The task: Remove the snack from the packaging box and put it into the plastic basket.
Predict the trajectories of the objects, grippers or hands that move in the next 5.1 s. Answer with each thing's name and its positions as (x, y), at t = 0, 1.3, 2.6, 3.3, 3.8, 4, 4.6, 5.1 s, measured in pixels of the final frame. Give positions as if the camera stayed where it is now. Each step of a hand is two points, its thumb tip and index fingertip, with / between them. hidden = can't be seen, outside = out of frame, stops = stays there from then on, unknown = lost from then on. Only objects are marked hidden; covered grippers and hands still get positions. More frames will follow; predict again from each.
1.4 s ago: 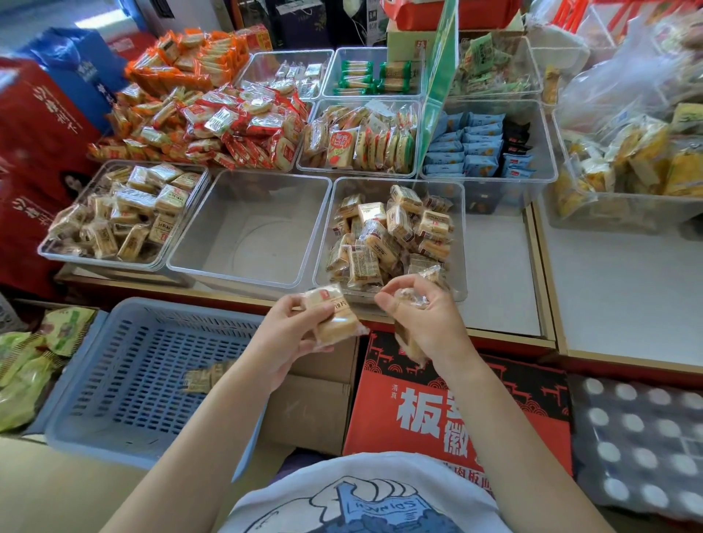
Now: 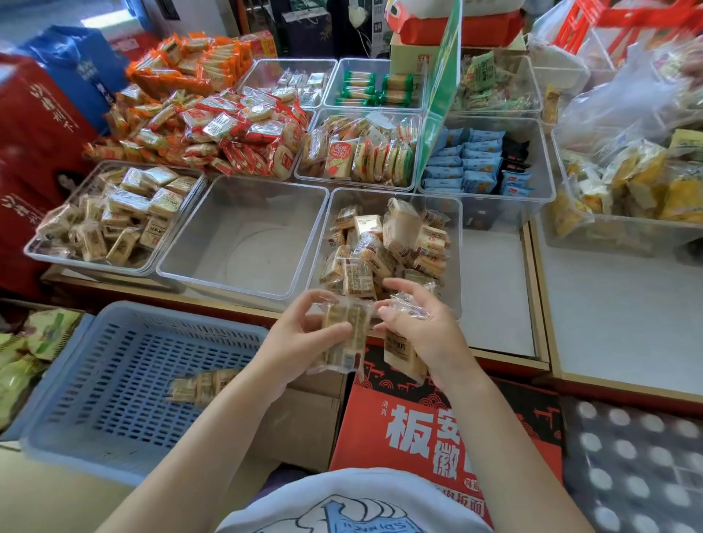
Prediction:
clear-wrapped cracker packet: (343, 332) (330, 237) (332, 258) stops
clear-wrapped cracker packet: (404, 343) (361, 213) (350, 223) stops
clear-wrapped cracker packet: hidden hidden hidden hidden hidden outside (46, 231) (66, 234)
left hand: (350, 330)/(341, 305) (330, 231)/(314, 222) (314, 284)/(305, 263) outside/(25, 410) outside outside (69, 242)/(66, 226) (90, 240)/(74, 222)
right hand: (378, 309)/(380, 288) (361, 216)/(371, 197) (339, 266)/(350, 248) (77, 439)/(104, 396) (30, 380)/(61, 345) (42, 321)/(69, 293) (103, 243)/(118, 228) (109, 242)/(104, 234)

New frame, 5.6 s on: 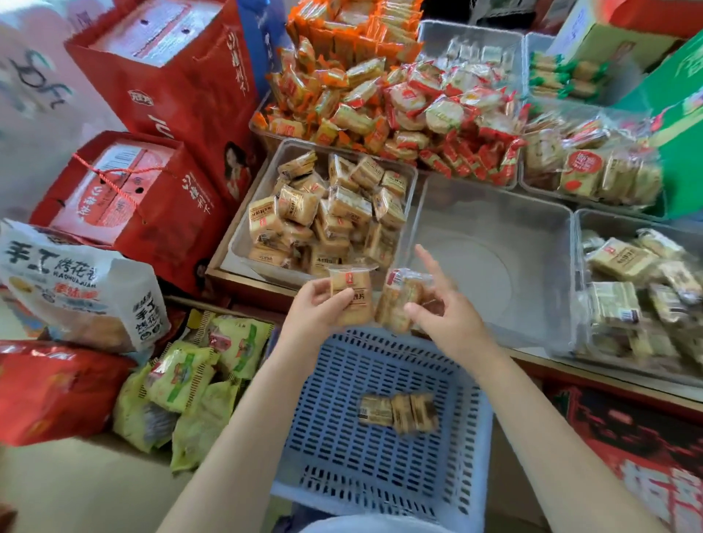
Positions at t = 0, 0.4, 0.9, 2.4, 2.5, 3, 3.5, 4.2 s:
clear-wrapped cracker packet: (351, 295) (407, 339) (413, 370) (467, 435) (483, 421) (437, 349) (478, 390) (479, 418)
clear-wrapped cracker packet: (400, 300) (445, 342) (476, 360) (525, 415) (530, 409) (514, 413) (521, 404) (538, 405)
left hand: (350, 288)/(341, 280) (424, 333)/(406, 315) (420, 329)/(428, 334) (458, 363)/(452, 361) (474, 389)/(462, 361) (419, 335)/(408, 325) (482, 376)/(468, 332) (476, 353)/(469, 345)
right hand: (404, 299)/(409, 244) (439, 320)/(427, 316) (468, 325)/(447, 338) (481, 355)/(494, 376) (492, 345)/(504, 369) (463, 366)/(475, 365) (488, 342)/(492, 353) (494, 349)/(507, 361)

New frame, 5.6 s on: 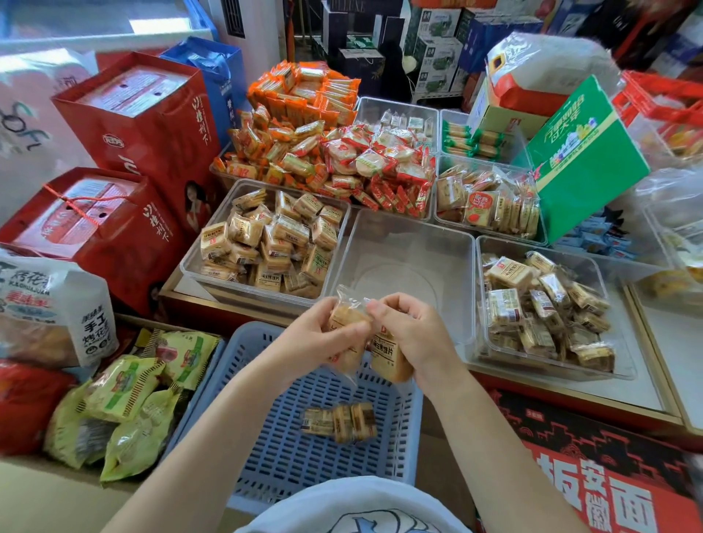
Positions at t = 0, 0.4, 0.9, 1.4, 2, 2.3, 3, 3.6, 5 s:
clear-wrapped cracker packet: (347, 335) (334, 334) (343, 339) (336, 334) (323, 327) (323, 329) (333, 342) (337, 336) (388, 284)
clear-wrapped cracker packet: (390, 352) (394, 349) (383, 350) (373, 356) (368, 361) (371, 360) (363, 318) (392, 314) (398, 282)
left hand: (368, 325)/(364, 312) (348, 315)/(358, 328) (384, 354)/(379, 336) (374, 347)/(360, 321) (352, 325)/(344, 309) (352, 325)/(345, 312) (358, 314)/(364, 318) (343, 302)/(351, 312) (370, 301)/(332, 268)
right hand: (366, 303)/(368, 319) (382, 310)/(388, 303) (373, 312)/(370, 303) (376, 311)/(379, 319) (368, 322)/(369, 324) (380, 314)/(381, 329) (361, 307)/(372, 294) (409, 312)/(374, 309) (389, 271)/(395, 276)

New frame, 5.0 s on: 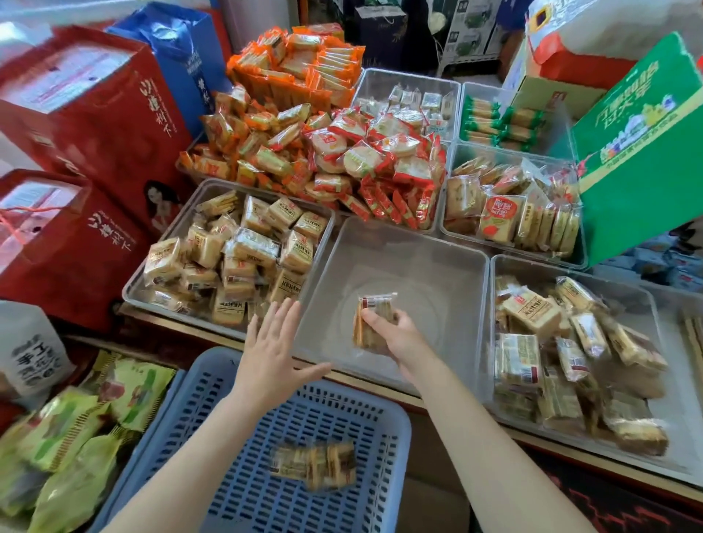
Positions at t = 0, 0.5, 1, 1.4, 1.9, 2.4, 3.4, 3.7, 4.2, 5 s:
clear-wrapped cracker packet: (366, 324) (326, 331) stops
clear-wrapped cracker packet: (379, 321) (336, 330) (346, 334) stops
clear-wrapped cracker packet: (287, 288) (287, 288) (285, 288) (267, 295) (253, 330) (270, 457) (282, 456) (291, 441) (308, 409) (277, 467)
clear-wrapped cracker packet: (298, 251) (298, 251) (294, 251) (296, 245) (316, 303) (350, 446) (333, 490) (344, 465) (361, 431) (329, 487)
left hand: (333, 358)/(297, 302) (321, 349)/(294, 303) (280, 292)/(263, 280) (256, 289)/(249, 284) (232, 312)/(228, 315) (282, 422)/(285, 411) (283, 420)/(286, 416) (272, 400)/(286, 392) (304, 402)/(309, 369) (313, 472)/(315, 435)
right hand: (365, 311)/(378, 309) (336, 316)/(347, 321) (286, 269)/(297, 241) (292, 253)/(302, 243) (321, 280)/(313, 286) (341, 400)/(330, 412) (307, 421)/(303, 433) (310, 399)/(312, 403) (346, 362)/(345, 382) (308, 417)/(311, 420)

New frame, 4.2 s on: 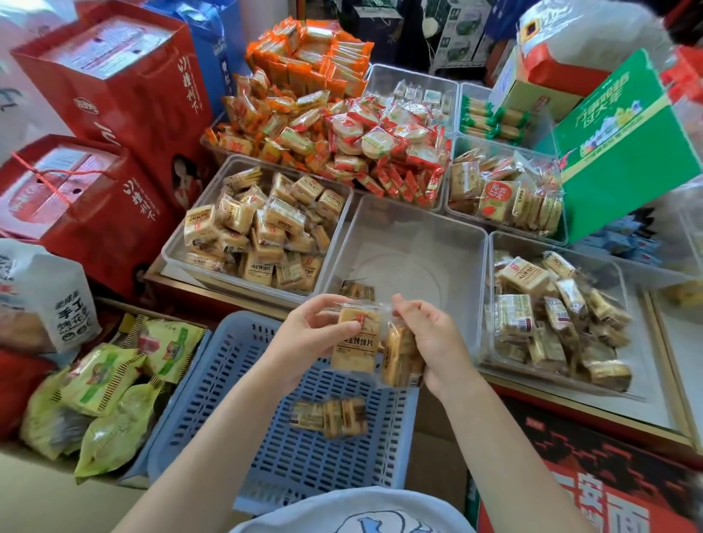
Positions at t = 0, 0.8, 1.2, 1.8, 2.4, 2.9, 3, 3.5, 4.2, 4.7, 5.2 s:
clear-wrapped cracker packet: (356, 339) (340, 374) (313, 366) (323, 350) (319, 355) (329, 335) (320, 340) (318, 318) (370, 277) (369, 288) hidden
clear-wrapped cracker packet: (401, 354) (380, 392) (355, 378) (358, 372) (356, 337) (380, 328) (378, 330) (388, 322) (395, 279) (368, 270) (375, 266)
left hand: (359, 326)/(355, 306) (379, 367)/(372, 348) (345, 362)/(340, 342) (337, 341)/(343, 342) (329, 328)/(334, 327) (321, 332)/(342, 316) (323, 319)/(342, 323) (298, 298)/(324, 301) (377, 269)/(377, 268) (350, 289)/(331, 250) (279, 241)/(267, 225)
right hand: (391, 296)/(388, 314) (366, 334)/(365, 340) (359, 340)/(355, 341) (367, 334)/(367, 332) (336, 360)/(366, 320) (390, 329)/(361, 320) (392, 325)/(361, 318) (393, 309)/(373, 306) (404, 262)/(388, 262) (374, 260)/(370, 266) (327, 221)/(324, 216)

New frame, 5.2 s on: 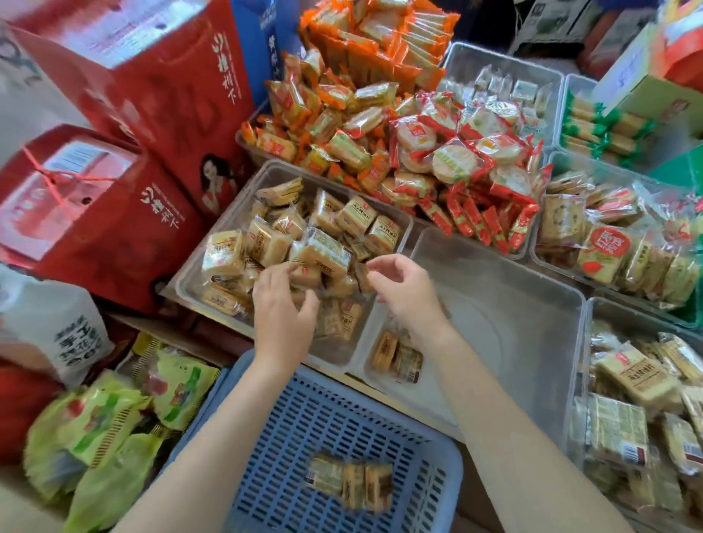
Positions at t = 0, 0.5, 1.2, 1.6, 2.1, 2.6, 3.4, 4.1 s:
clear-wrapped cracker packet: (304, 275) (282, 271) (291, 308) (309, 443) (334, 519) outside outside outside
clear-wrapped cracker packet: (324, 252) (317, 261) (326, 304) (357, 459) outside outside outside outside
left hand: (312, 294)/(299, 270) (298, 265)/(280, 251) (297, 322)/(273, 291) (324, 463)/(321, 400) outside/(349, 493) outside/(344, 525) (327, 526)/(341, 526) (342, 532)/(375, 529)
right hand: (376, 275)/(372, 268) (310, 269)/(336, 254) (319, 314)/(325, 312) (323, 468)/(343, 409) (382, 523)/(370, 511) outside outside (436, 532)/outside

